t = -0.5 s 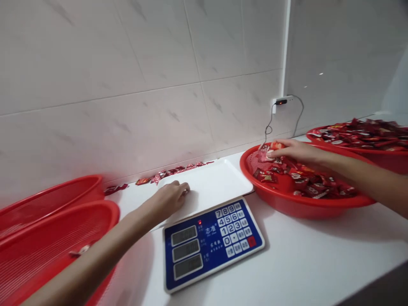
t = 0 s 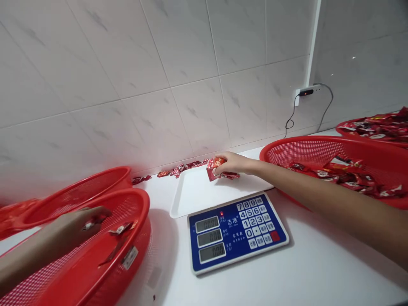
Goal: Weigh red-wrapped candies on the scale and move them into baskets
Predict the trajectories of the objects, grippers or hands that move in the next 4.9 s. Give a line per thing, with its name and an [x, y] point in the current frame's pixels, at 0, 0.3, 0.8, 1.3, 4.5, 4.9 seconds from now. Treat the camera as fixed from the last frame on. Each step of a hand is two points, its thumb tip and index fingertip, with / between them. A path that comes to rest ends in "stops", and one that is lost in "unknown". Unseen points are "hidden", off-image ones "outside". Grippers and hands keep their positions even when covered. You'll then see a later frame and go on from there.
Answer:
red and white wrapped candy: [163, 215] [95, 265] stops
bunch of red and gold candies: [221, 168] [223, 150] [237, 160] [237, 160] [214, 180] [214, 180]
dark red candy with white label: [212, 172] [209, 149] [216, 160] [187, 162] [188, 147] [189, 154]
small red candy packet: hidden hidden hidden hidden [323, 184] [279, 132]
right hand: [214, 177]/[215, 168] [211, 152]/[221, 147] [216, 160]/[225, 157] [221, 150]/[225, 159] [326, 185]/[317, 191] [277, 141]/[281, 144]

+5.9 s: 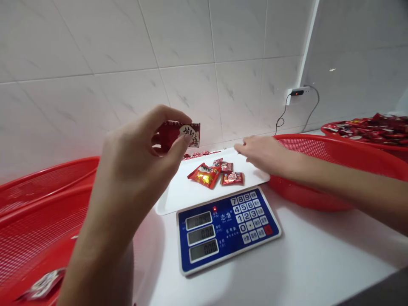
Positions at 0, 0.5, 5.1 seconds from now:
bunch of red and gold candies: [208, 173] [208, 173] [216, 172]
left hand: [188, 138]/[195, 126] [187, 139]/[194, 127] [232, 187]/[219, 153]
right hand: [248, 154]/[241, 155] [252, 162]/[254, 160] [218, 184]/[213, 174]

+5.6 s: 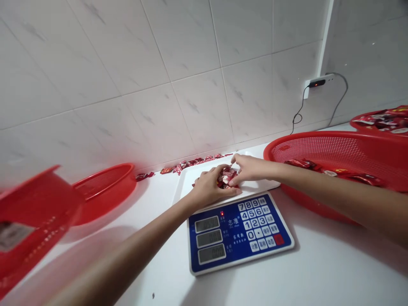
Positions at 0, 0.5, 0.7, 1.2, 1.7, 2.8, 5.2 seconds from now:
bunch of red and gold candies: [226, 177] [220, 174] [222, 180] [213, 167] [178, 170] [198, 167] hidden
left hand: [240, 190]/[232, 167] [236, 190]/[230, 175] [226, 182]/[230, 174] [219, 172]/[219, 169] [191, 167]/[186, 161] [211, 165]/[208, 162] [207, 196]/[199, 171]
right hand: [231, 186]/[229, 170] [225, 188]/[219, 184] [233, 182]/[227, 181] [231, 189]/[227, 169] [199, 195]/[201, 188] [203, 161]/[198, 160] [263, 142]/[262, 143]

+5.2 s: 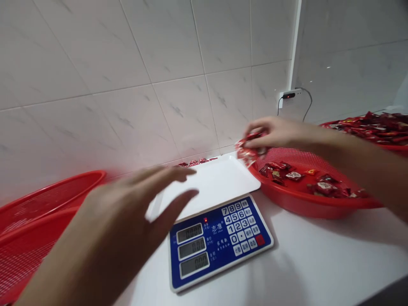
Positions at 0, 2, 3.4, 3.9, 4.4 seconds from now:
bunch of red wrapped candies: [250, 148] [207, 183] stops
red wrapped candy: hidden hidden [202, 168] [197, 176] [199, 175]
left hand: [188, 204]/[179, 178] [175, 166]/[176, 161] [200, 168]/[198, 167] [189, 175]/[191, 175] [197, 166]/[195, 168]
right hand: [243, 148]/[243, 149] [271, 174]/[276, 177] [206, 173]/[204, 164] [284, 181]/[281, 180] unknown

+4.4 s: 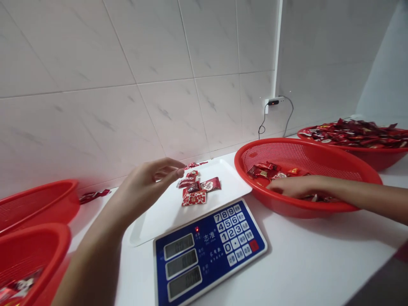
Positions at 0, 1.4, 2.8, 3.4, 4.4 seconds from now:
red wrapped candy: hidden [289, 184] [193, 162] [194, 180] [194, 180]
left hand: [187, 172]/[185, 174] [209, 171]/[203, 170] [186, 166]/[185, 169] [187, 165]/[183, 169] [182, 163]/[179, 167]

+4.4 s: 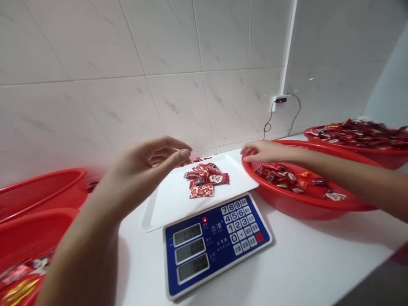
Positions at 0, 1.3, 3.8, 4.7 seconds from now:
bunch of red wrapped candies: [206, 178] [206, 178] [206, 178] [214, 172]
red candy with white pattern: [201, 191] [201, 191] [205, 190] [182, 180]
left hand: [198, 151]/[192, 157] [207, 159]/[202, 163] [207, 189]/[193, 165] [189, 182]/[184, 188]
right hand: [243, 161]/[239, 158] [321, 190]/[311, 179] unknown

